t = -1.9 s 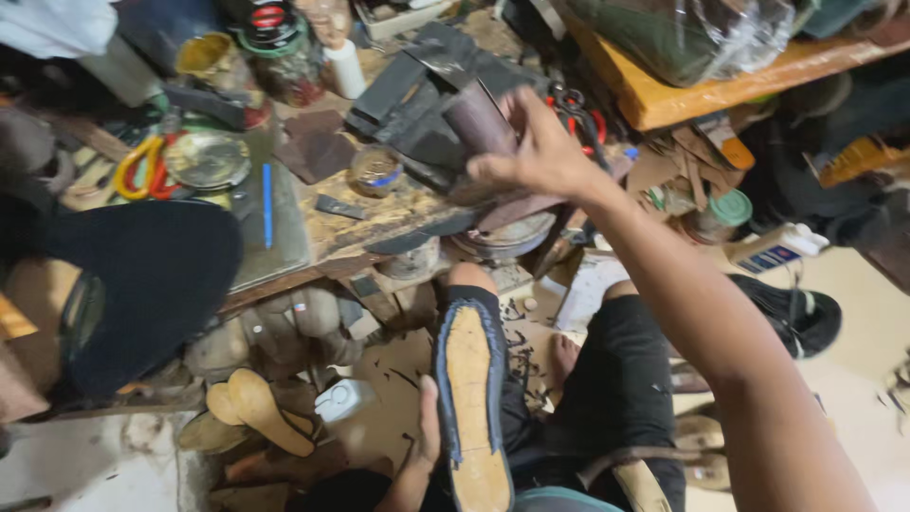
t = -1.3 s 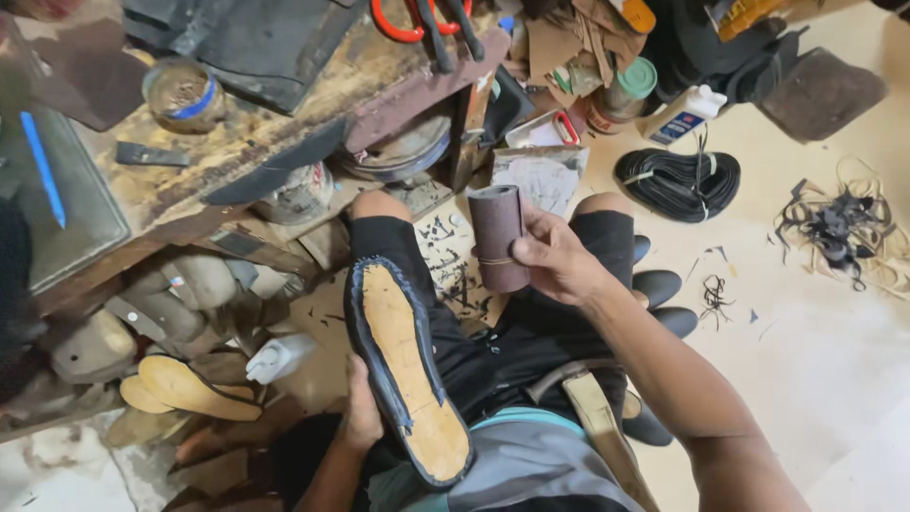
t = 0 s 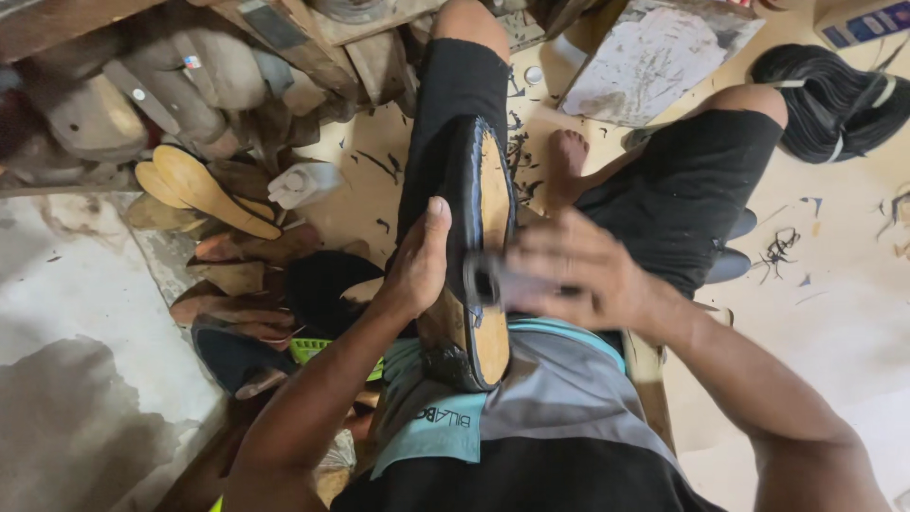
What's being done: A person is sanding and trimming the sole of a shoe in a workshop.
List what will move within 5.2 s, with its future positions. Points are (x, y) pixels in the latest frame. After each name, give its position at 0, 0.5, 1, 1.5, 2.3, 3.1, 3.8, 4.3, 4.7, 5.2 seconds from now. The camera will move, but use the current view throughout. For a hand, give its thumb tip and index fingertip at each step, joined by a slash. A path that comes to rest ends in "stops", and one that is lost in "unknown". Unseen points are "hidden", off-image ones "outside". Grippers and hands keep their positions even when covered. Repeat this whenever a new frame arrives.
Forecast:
sandpaper roll: (512, 282) (519, 241) (514, 295) (545, 304) (557, 283) (509, 300) (505, 304) (522, 212) (525, 211) (506, 280)
left hand: (435, 198)/(440, 198) (440, 207)/(451, 196) (443, 202)/(452, 194) (449, 203)/(459, 183) (454, 198)/(459, 188) (450, 200)/(460, 190) (449, 204)/(463, 197) (443, 201)/(464, 199) (440, 196)/(451, 198) (439, 199)/(447, 202)
right hand: (514, 291)/(508, 248) (525, 282)/(515, 240) (520, 317)/(512, 277) (542, 335)/(537, 294) (557, 307)/(561, 258) (539, 314)/(506, 296) (529, 314)/(500, 294) (539, 246)/(512, 211) (537, 241)/(527, 197) (525, 296)/(500, 274)

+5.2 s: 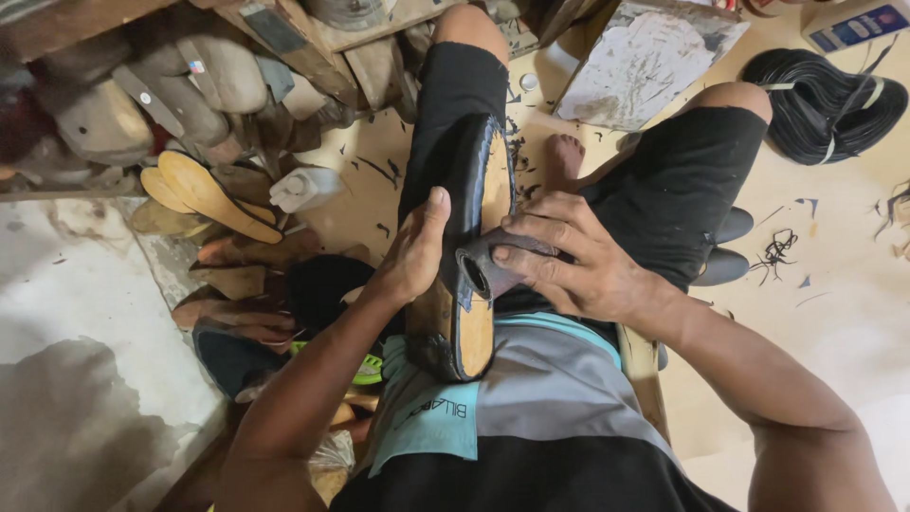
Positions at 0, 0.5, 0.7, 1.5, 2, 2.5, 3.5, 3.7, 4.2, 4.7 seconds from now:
black shoe on a last with tan insole: (466, 247) (467, 251) (469, 253) (469, 254) (472, 253) (473, 258) (478, 231) (473, 234) (474, 218) (470, 213)
sandpaper roll: (500, 262) (514, 277) (519, 289) (517, 272) (508, 287) (515, 153) (553, 88) (500, 205) (515, 193) (555, 149)
left hand: (435, 188)/(445, 196) (450, 190)/(462, 185) (450, 191)/(458, 189) (454, 193)/(458, 192) (450, 196)/(461, 193) (439, 195)/(465, 194) (465, 116)/(492, 119) (451, 127)/(495, 126) (447, 122)/(490, 130) (459, 59)/(499, 128)
right hand: (519, 277)/(495, 256) (551, 315)/(502, 294) (577, 330)/(516, 301) (554, 326)/(506, 292) (554, 323)/(504, 296) (534, 183)/(525, 141) (546, 152)/(536, 89) (518, 226)/(489, 203) (530, 214)/(507, 198) (544, 188)/(559, 108)

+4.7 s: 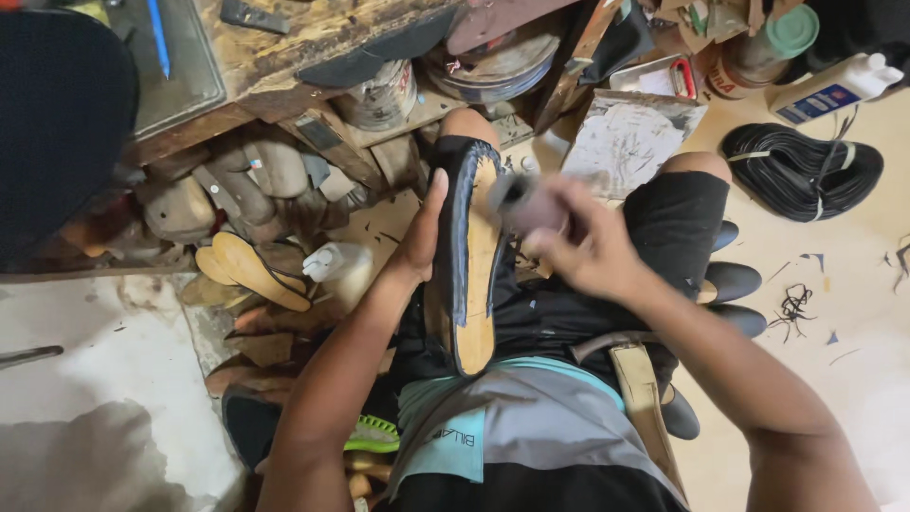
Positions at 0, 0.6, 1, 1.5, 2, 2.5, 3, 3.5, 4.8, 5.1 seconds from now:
black shoe on a last with tan insole: (466, 259) (475, 271) (477, 274) (479, 238) (476, 241) (489, 229) (509, 226) (504, 218) stops
sandpaper roll: (530, 208) (522, 157) (511, 177) (567, 143) (515, 184) (573, 156) (587, 180) (595, 196) (571, 195) (584, 197)
left hand: (451, 147)/(486, 194) (475, 192)/(492, 178) (454, 206)/(482, 172) (521, 262)/(511, 136) (493, 255)/(498, 150) (503, 253)/(517, 142) (517, 250)/(544, 142) (508, 245)/(533, 138) (517, 257)/(529, 154) (511, 255)/(522, 148)
right hand: (524, 237)/(532, 177) (525, 192)/(516, 145) (521, 209)/(509, 166) (558, 186)/(581, 107) (534, 189)/(509, 168) (574, 192)/(558, 154) (616, 215)/(582, 165) (594, 211)/(581, 210) (595, 217)/(572, 195) (610, 206)/(577, 196)

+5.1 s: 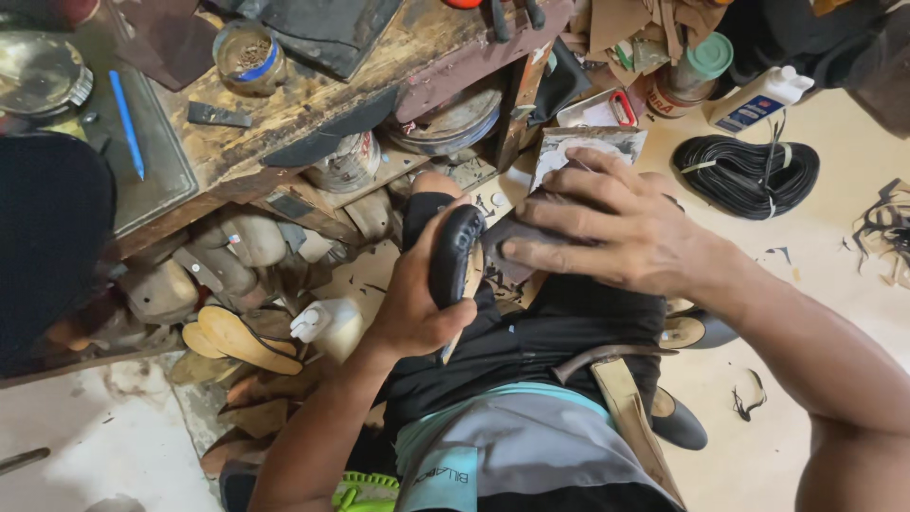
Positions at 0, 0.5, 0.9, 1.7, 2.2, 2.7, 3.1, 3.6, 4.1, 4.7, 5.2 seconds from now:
black shoe on a last with tan insole: (456, 273) (450, 275) (447, 278) (445, 279) (447, 278) (446, 279) (451, 285) (453, 285) (451, 278) (428, 240) (411, 240)
sandpaper roll: (520, 243) (520, 225) (511, 247) (508, 256) (507, 256) (505, 262) (496, 257) (492, 262) (504, 261) (453, 264) (456, 194)
left hand: (469, 301)/(466, 204) (463, 304)/(456, 205) (460, 307)/(456, 212) (457, 309)/(454, 213) (460, 308)/(454, 213) (460, 310)/(459, 211) (464, 312)/(467, 215) (468, 310)/(471, 212) (463, 306)/(461, 209) (468, 260)/(434, 182) (436, 253)/(415, 181)
right hand: (545, 248)/(513, 245) (537, 257)/(521, 202) (533, 256)/(507, 238) (521, 276)/(508, 269) (541, 270)/(507, 258) (517, 269)/(501, 268) (533, 273)/(497, 260) (537, 273)/(494, 259) (541, 275)/(506, 247) (474, 270)/(464, 247) (492, 218)/(489, 153)

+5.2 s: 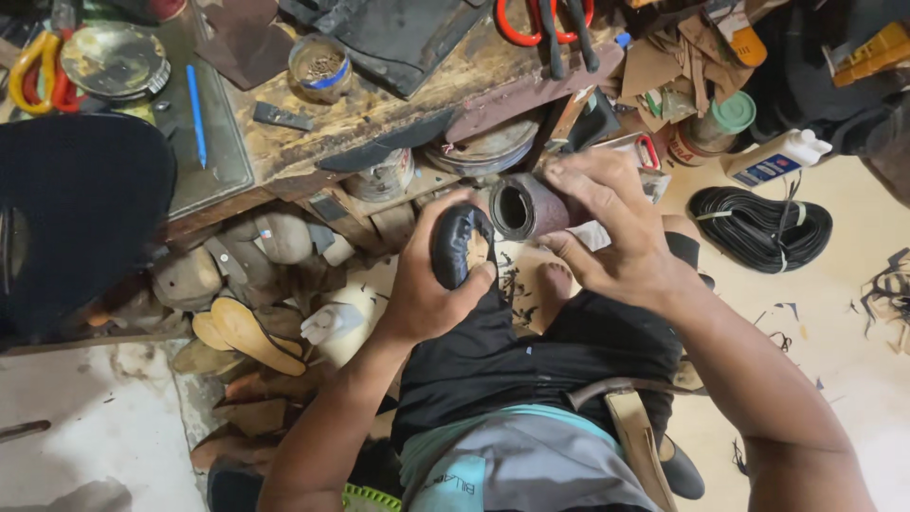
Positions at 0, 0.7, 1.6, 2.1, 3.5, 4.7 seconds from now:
black shoe on a last with tan insole: (461, 249) (445, 250) (420, 284) (504, 269) (609, 309) (603, 293)
sandpaper roll: (533, 208) (487, 236) (467, 16) (502, 4) hidden hidden
cobbler's hammer with wooden handle: (631, 427) (631, 427) (631, 427) (640, 405) (763, 339) (762, 320)
left hand: (483, 263)/(472, 193) (477, 259)/(468, 187) (419, 260)/(409, 209) (525, 230)/(533, 187) (660, 320)/(661, 310) (648, 301)/(652, 288)
right hand: (545, 236)/(553, 175) (505, 260)/(504, 210) (452, 44)/outside (618, 342)/(630, 348) (712, 327)/(700, 291) (726, 309)/(698, 285)

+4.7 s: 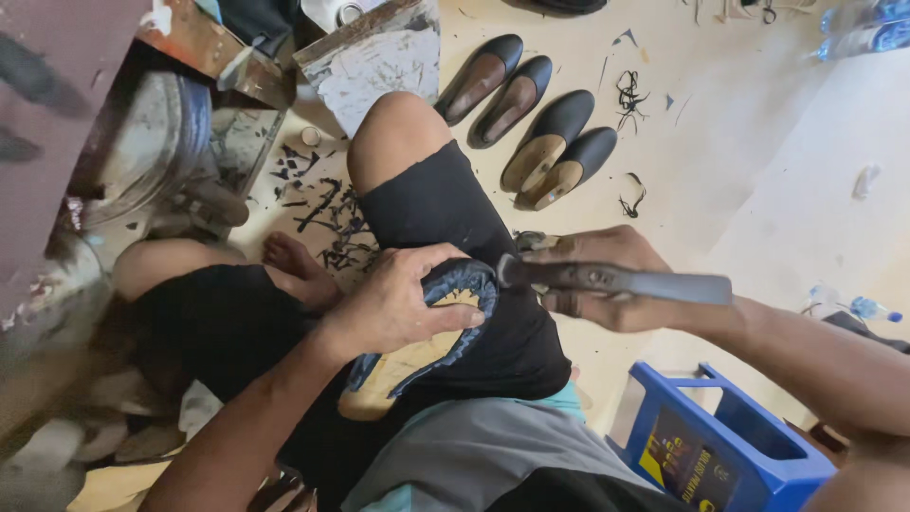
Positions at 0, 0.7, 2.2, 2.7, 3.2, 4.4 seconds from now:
black shoe on a last with tan insole: (422, 334) (434, 336) (450, 389) (450, 370) (446, 353) (464, 367)
cobbler's hammer with wooden handle: (604, 280) (618, 301) (669, 355) (629, 295) (614, 326) (608, 281)
left hand: (475, 315)/(475, 273) (492, 306)/(489, 269) (530, 339)/(527, 293) (510, 344)/(507, 296) (500, 337)/(504, 290) (494, 358)/(499, 299)
right hand: (562, 303)/(520, 268) (561, 308)/(516, 260) (598, 343)/(588, 315) (565, 323)/(548, 308) (544, 338)/(525, 314) (538, 333)/(564, 331)

